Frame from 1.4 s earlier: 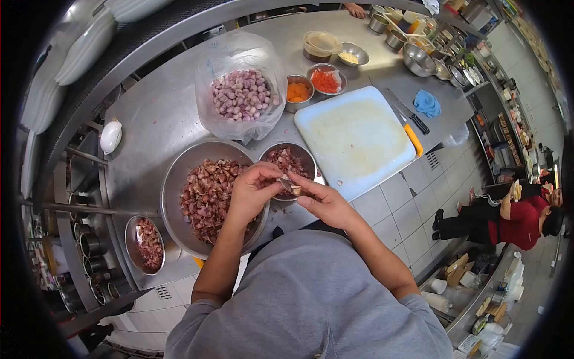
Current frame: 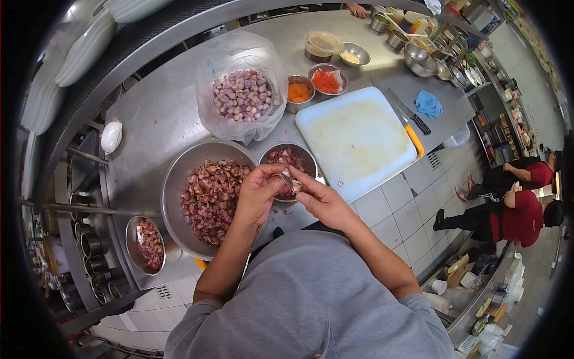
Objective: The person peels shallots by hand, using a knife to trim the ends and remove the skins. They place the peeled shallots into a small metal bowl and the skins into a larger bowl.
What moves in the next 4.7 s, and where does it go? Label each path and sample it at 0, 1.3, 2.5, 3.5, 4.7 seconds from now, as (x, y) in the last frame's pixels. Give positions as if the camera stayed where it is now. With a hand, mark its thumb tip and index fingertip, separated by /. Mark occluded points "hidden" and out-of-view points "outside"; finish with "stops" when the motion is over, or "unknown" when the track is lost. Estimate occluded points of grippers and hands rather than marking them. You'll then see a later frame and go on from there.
small knife with orange handle: (288, 181) (290, 181) (295, 176) (303, 170) (293, 179)
left hand: (280, 180)/(281, 170) (285, 181)/(282, 166) (281, 177)/(283, 168) (281, 175)/(284, 159) (286, 204)/(303, 180)
right hand: (299, 197)/(294, 169) (301, 195)/(296, 168) (302, 193)/(295, 174) (310, 182)/(302, 166) (301, 192)/(311, 155)

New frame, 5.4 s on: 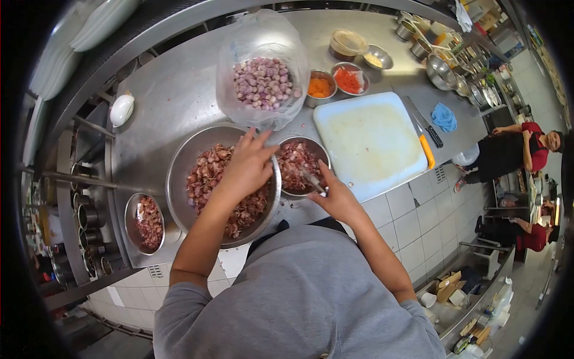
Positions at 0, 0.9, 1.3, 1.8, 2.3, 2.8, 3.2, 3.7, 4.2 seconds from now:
small knife with orange handle: (313, 180) (309, 172) (310, 177) (292, 178) (296, 182) (298, 178) (307, 163) (309, 172) (302, 176)
small purple shallot: hidden hidden hidden (249, 167) (289, 174) (293, 172) (302, 170) (301, 170) (294, 167)
left hand: (267, 165)/(275, 148) (216, 177)/(217, 172) (231, 179)/(231, 167) (248, 171)/(252, 163) (289, 184)/(290, 165) (295, 181)/(299, 164) (295, 173)/(300, 159) (299, 178)/(302, 162) (294, 173)/(297, 157)
right hand: (311, 195)/(322, 161) (303, 182)/(304, 168) (303, 188)/(306, 172) (304, 191)/(301, 171) (306, 197)/(301, 170) (306, 190)/(303, 172) (316, 176)/(312, 169) (314, 180)/(309, 174) (310, 188)/(313, 155)

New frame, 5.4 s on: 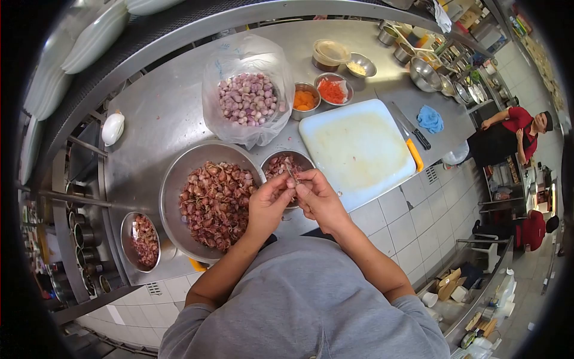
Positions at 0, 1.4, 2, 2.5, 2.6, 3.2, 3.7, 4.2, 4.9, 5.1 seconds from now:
small knife with orange handle: (295, 179) (285, 187) (291, 179) (289, 184) (297, 178) (288, 183) (287, 186) (287, 188) (289, 186) (296, 178)
left hand: (290, 190)/(290, 173) (280, 186)/(281, 172) (280, 187)/(284, 172) (281, 190)/(284, 177) (281, 190)/(285, 176) (282, 191)/(285, 179) (280, 189)/(281, 175) (278, 184)/(282, 172) (281, 190)/(280, 181) (283, 189)/(286, 176)
right hand: (300, 185)/(298, 178) (293, 200)/(288, 176) (298, 194)/(293, 176) (297, 198)/(291, 177) (300, 195)/(298, 179) (297, 197)/(291, 179) (295, 200)/(290, 179) (296, 200)/(295, 169) (297, 201)/(289, 180) (303, 194)/(297, 173)

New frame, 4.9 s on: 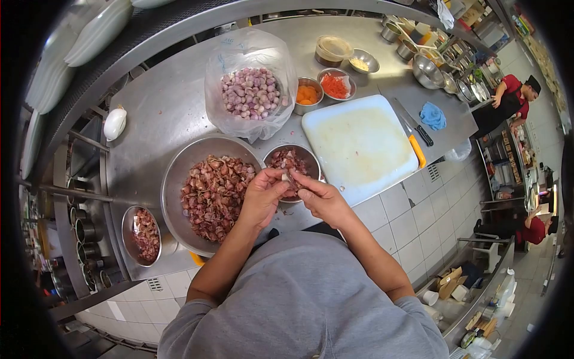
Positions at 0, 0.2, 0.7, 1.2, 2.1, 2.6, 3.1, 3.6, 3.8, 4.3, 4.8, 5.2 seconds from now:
left hand: (283, 182)/(282, 173) (286, 181)/(288, 169) (284, 182)/(286, 168) (281, 179)/(284, 167) (283, 179)/(286, 167) (284, 179)/(286, 166) (286, 183)/(284, 171) (283, 181)/(285, 168) (281, 183)/(283, 170) (283, 179)/(285, 165) (279, 176)/(281, 160) (278, 179)/(275, 168)

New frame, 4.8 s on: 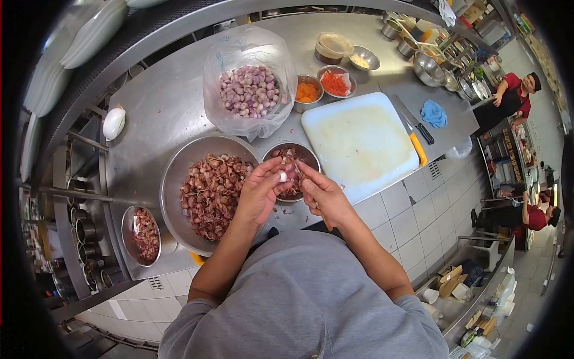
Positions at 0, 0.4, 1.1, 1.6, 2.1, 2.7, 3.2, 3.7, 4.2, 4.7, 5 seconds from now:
small knife with orange handle: (299, 171) (289, 181) (293, 178) (286, 180) (286, 182) (285, 181) (296, 172) (298, 172) (287, 192) (302, 205) (297, 199)
small purple shallot: (283, 177) (281, 177) (279, 174) (278, 178) (279, 174) (277, 179) (276, 174) (274, 177) (275, 182) (271, 179) (268, 178)
left hand: (278, 175)/(280, 159) (277, 178)/(274, 167) (279, 182)/(272, 163) (280, 187)/(272, 167) (277, 181)/(272, 163) (280, 187)/(273, 167) (273, 179)/(272, 157) (268, 170)/(271, 162) (283, 179)/(284, 186) (282, 183)/(282, 189) (278, 179)/(277, 189)
right hand: (304, 183)/(297, 167) (300, 195)/(295, 168) (301, 194)/(292, 174) (296, 200)/(288, 175) (298, 196)/(291, 171) (297, 199)/(289, 176) (304, 187)/(297, 168) (305, 186)/(300, 168) (296, 201)/(296, 173) (305, 184)/(305, 168) (306, 188)/(307, 188)

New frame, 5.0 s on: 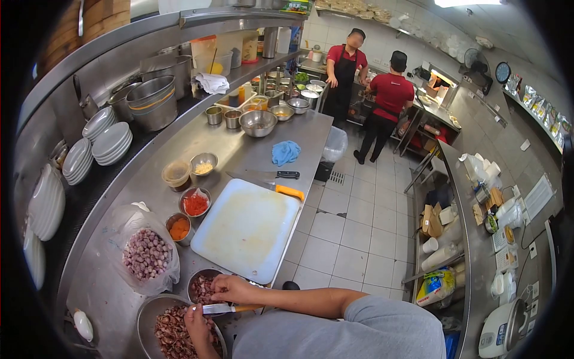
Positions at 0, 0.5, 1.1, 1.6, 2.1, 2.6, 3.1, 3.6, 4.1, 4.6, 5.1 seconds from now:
small knife with orange handle: (218, 308) (208, 307) (215, 299) (204, 297) (203, 279) (210, 286) (202, 288) (206, 293) (208, 288) (201, 292) (202, 292)
small purple shallot: (191, 308) (187, 308) hidden hidden hidden (197, 299) (195, 302) (179, 300) hidden hidden hidden
left hand: (198, 304)/(203, 310) (191, 304)/(196, 310) (159, 299)/(153, 290) unknown
right hand: (216, 298)/(219, 297) (219, 304)/(208, 289) (218, 306)/(212, 294) (216, 313)/(206, 303) (219, 294)/(213, 284) (220, 297)/(211, 291) (216, 299)/(212, 296) (218, 303)/(219, 304) stops

